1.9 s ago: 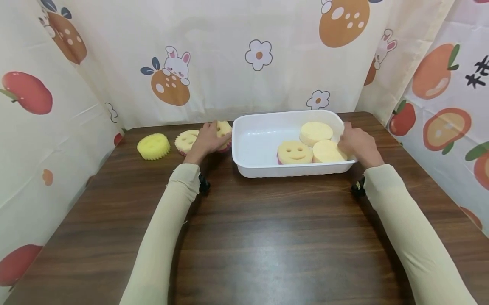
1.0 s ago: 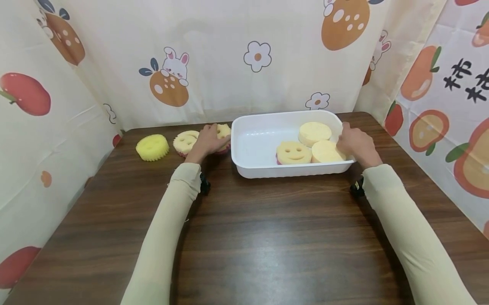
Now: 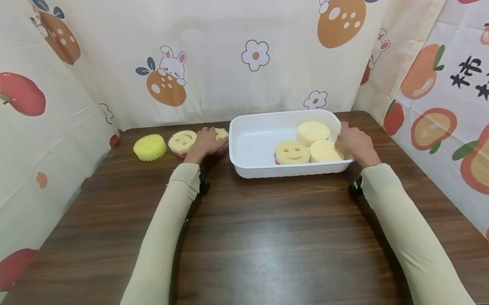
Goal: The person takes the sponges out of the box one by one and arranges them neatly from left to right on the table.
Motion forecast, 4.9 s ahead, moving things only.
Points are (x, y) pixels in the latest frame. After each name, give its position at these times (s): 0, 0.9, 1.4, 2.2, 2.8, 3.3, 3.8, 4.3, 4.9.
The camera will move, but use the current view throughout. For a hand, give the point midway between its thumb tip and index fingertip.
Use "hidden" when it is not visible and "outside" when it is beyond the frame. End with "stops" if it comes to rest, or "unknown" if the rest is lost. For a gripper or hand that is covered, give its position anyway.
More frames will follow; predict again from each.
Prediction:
left hand: (219, 133) (216, 126) (218, 119) unknown

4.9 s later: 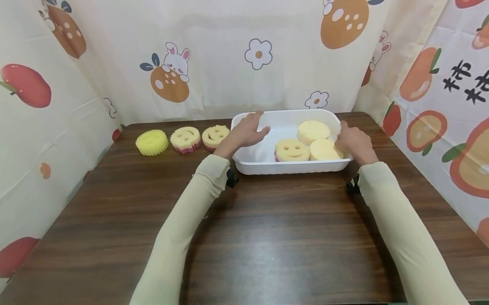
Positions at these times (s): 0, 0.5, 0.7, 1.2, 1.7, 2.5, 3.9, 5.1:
left hand: (266, 118) (271, 120) (273, 122) (278, 124) (284, 124) (286, 129) (289, 140) (291, 152)

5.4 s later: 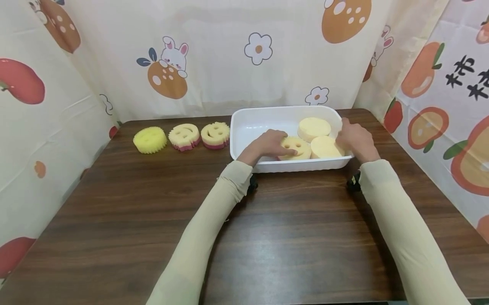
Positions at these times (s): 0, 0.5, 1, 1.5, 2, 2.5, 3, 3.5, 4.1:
yellow and pink smiley sponge: (294, 149) (293, 148) (294, 142) (294, 140) (290, 139) (283, 135) (278, 133) (270, 126) (261, 127)
left hand: (292, 149) (289, 148) (289, 142) (291, 138) (286, 137) (281, 130) (275, 126) (266, 118) (257, 118)

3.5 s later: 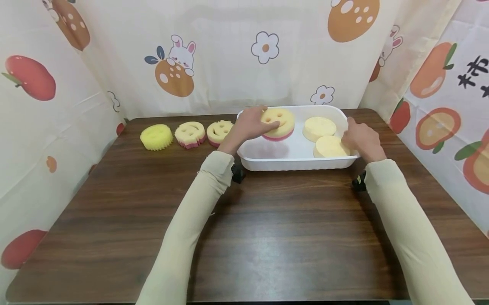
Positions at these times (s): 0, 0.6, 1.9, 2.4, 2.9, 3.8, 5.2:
yellow and pink smiley sponge: (277, 124) (268, 124) (250, 124) (243, 125) (236, 126) (225, 130) (214, 137)
left hand: (273, 115) (265, 116) (248, 117) (240, 117) (232, 119) (220, 123) (207, 129)

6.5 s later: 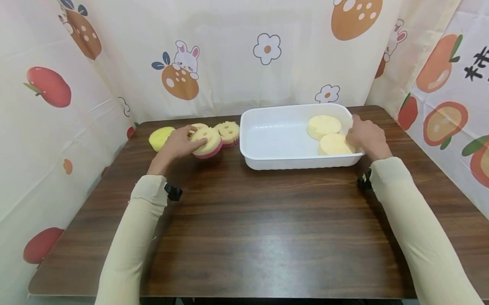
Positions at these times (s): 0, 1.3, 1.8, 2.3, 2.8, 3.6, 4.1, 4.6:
yellow and pink smiley sponge: (206, 142) (186, 149) (179, 150) (174, 152) (169, 155) (162, 159) stops
left hand: (200, 134) (177, 141) (171, 143) (167, 145) (160, 147) (153, 152) stops

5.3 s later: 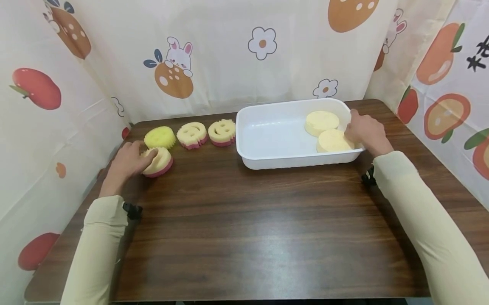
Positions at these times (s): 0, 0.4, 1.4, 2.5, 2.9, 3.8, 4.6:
left hand: (148, 148) (160, 142) (200, 135) (224, 128) (241, 124) (260, 122) (272, 117)

